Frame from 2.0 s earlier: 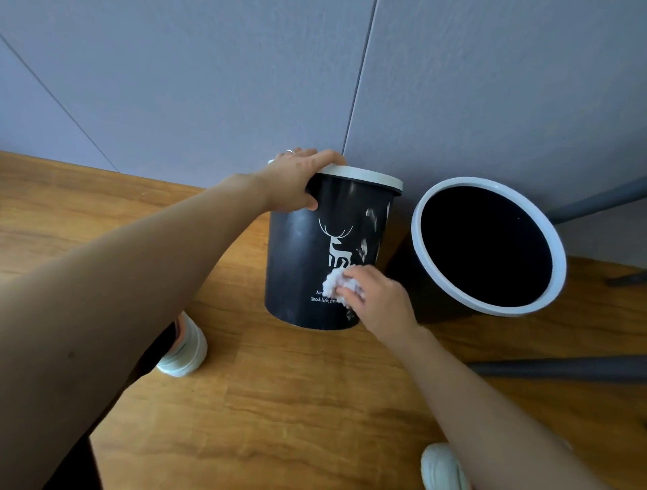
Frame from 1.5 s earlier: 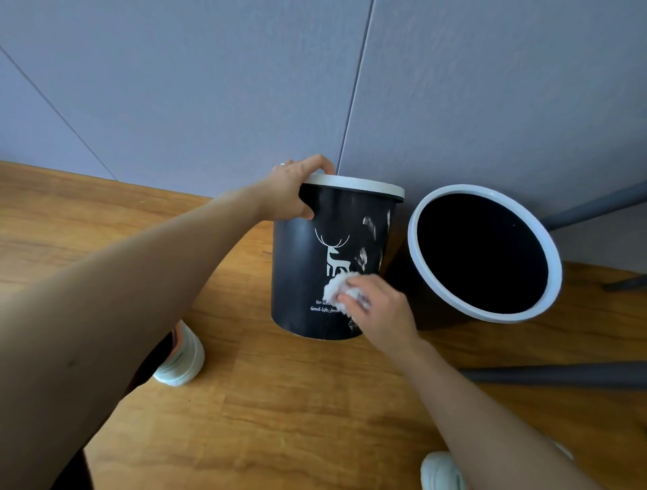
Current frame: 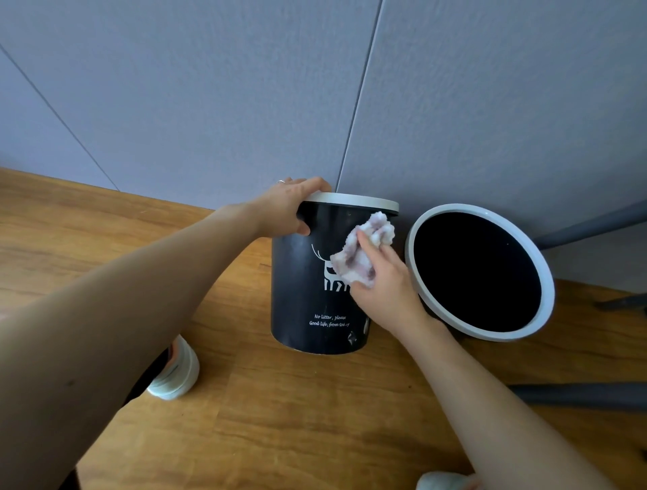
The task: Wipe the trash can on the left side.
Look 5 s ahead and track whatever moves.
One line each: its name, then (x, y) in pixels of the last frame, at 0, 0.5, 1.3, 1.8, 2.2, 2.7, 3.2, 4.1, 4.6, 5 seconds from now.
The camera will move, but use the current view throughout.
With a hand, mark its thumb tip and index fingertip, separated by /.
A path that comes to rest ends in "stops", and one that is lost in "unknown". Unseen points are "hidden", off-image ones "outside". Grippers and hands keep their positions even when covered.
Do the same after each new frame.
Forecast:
white and pink cleaning cloth: (360, 251) (350, 246) (364, 225) (358, 231) (359, 228) (350, 225) (344, 235) (334, 270) (331, 296) (324, 307)
left hand: (306, 230)/(326, 192) (310, 230)/(329, 192) (308, 231)/(327, 194) (305, 229)/(323, 193) (305, 230)/(326, 193) (315, 234)/(348, 191) (315, 227)/(342, 191) (310, 228)/(335, 192) (308, 228)/(333, 189) (305, 226)/(329, 185)
right hand: (356, 275)/(358, 230) (342, 250)/(365, 241) (366, 234)/(376, 229) (377, 228)/(380, 232) (358, 244)/(366, 219) (365, 239)/(359, 218) (355, 245)/(353, 236) (350, 276)/(345, 268) (349, 303)/(343, 295) (338, 315)/(334, 307)

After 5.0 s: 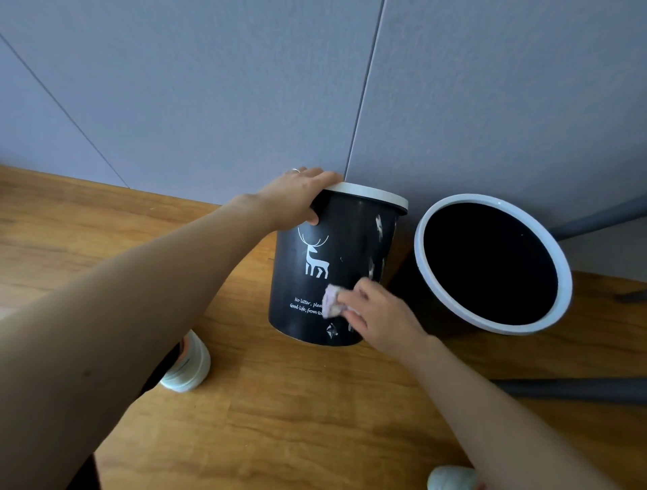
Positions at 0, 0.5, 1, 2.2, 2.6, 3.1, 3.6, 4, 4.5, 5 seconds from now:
white and pink cleaning cloth: (333, 301) (329, 298) (328, 309) (322, 352) (331, 342) (332, 343) (331, 347) (327, 327) (331, 338) (336, 301)
left hand: (312, 219)/(336, 177) (313, 219)/(336, 177) (321, 231)/(337, 182) (315, 232)/(328, 186) (318, 234)/(335, 188) (333, 238)/(325, 192) (326, 234)/(326, 192) (319, 233)/(338, 186) stops
right hand: (347, 309)/(343, 301) (342, 308)/(340, 300) (332, 315)/(339, 310) (332, 353)/(335, 352) (340, 344)/(347, 342) (339, 348)/(347, 344) (338, 354)/(344, 349) (338, 329)/(342, 325) (343, 342)/(347, 339) (349, 303)/(349, 298)

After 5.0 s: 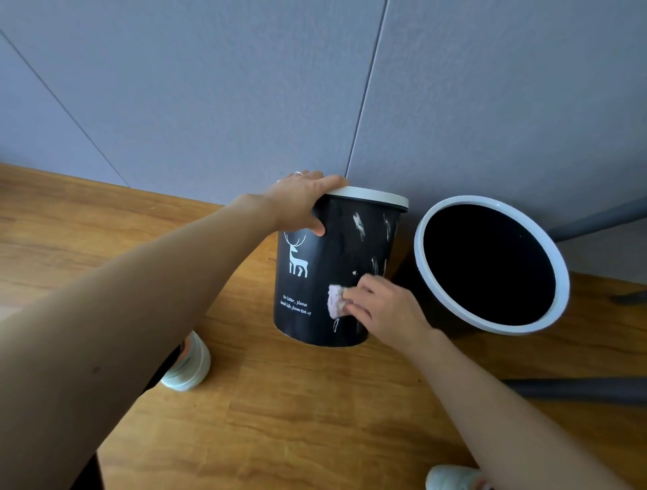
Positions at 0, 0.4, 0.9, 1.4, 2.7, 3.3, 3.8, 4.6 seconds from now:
white and pink cleaning cloth: (337, 301) (342, 265) (336, 265) (366, 217) (352, 217) (342, 267) (338, 294) (327, 347)
right hand: (350, 303)/(349, 298) (343, 277)/(348, 265) (348, 268)/(349, 261) (379, 220)/(379, 213) (365, 214)/(371, 218) (355, 268)/(356, 266) (350, 295)/(352, 294) (337, 350)/(342, 350)

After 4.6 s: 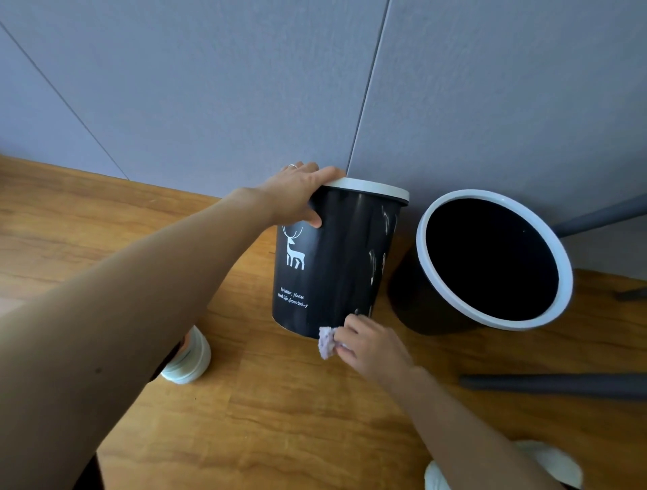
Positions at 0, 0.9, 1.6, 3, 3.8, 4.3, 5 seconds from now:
white and pink cleaning cloth: (328, 341) (334, 334) (329, 330) (349, 215) (345, 204) (352, 213) (344, 245)
left hand: (319, 221)/(340, 176) (322, 220)/(352, 163) (320, 225)/(349, 172) (315, 227)/(333, 178) stops
right hand: (338, 345)/(342, 344) (347, 335)/(348, 336) (341, 333)/(340, 331) (358, 214)/(358, 207) (354, 200)/(358, 203) (364, 215)/(366, 214) (358, 246)/(357, 242)

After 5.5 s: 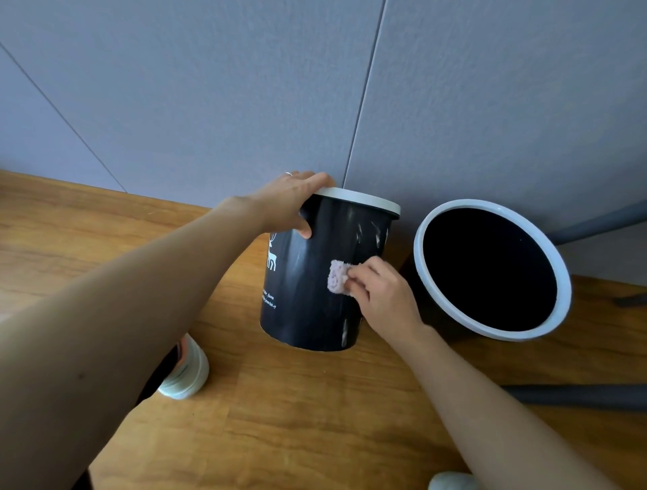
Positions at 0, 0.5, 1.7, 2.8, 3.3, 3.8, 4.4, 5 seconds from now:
white and pink cleaning cloth: (339, 277) (328, 273) (359, 266) (339, 269) (334, 254) (345, 247) (362, 235) (360, 232)
left hand: (309, 236)/(329, 190) (309, 235)/(328, 189) (310, 236)/(330, 189) (309, 235)/(328, 190) (312, 235)/(331, 188) (312, 236)/(332, 188) (311, 237)/(334, 188) (321, 236)/(344, 190)
right hand: (351, 280)/(350, 275) (342, 276)/(341, 271) (364, 261)/(368, 269) (346, 295)/(345, 253) (354, 256)/(358, 260) (361, 247)/(359, 247) (367, 241)/(367, 232) (371, 237)/(374, 219)

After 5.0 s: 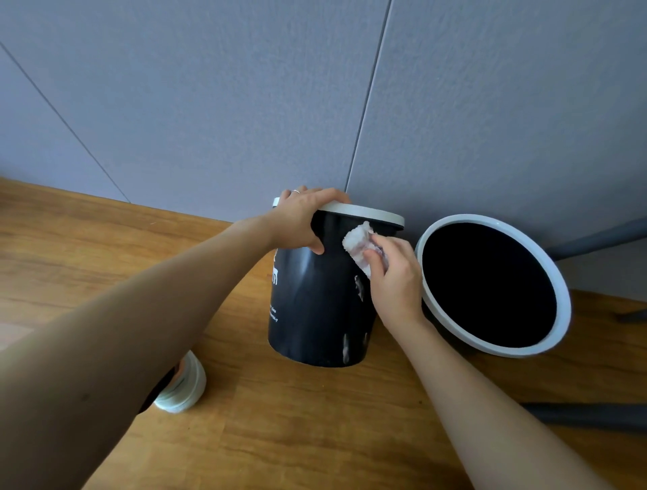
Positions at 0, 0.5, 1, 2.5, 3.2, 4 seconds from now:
white and pink cleaning cloth: (360, 245) (361, 235) (355, 244) (344, 297) (336, 289) (318, 353)
left hand: (321, 250)/(345, 204) (313, 244)/(350, 199) (317, 258)/(352, 203) (311, 252)/(338, 202) (307, 246)/(344, 194) (303, 244)/(339, 193)
right hand: (371, 251)/(374, 233) (376, 239)/(372, 221) (373, 246)/(363, 233) (358, 301)/(350, 292) (354, 291)/(347, 283) (333, 360)/(329, 356)

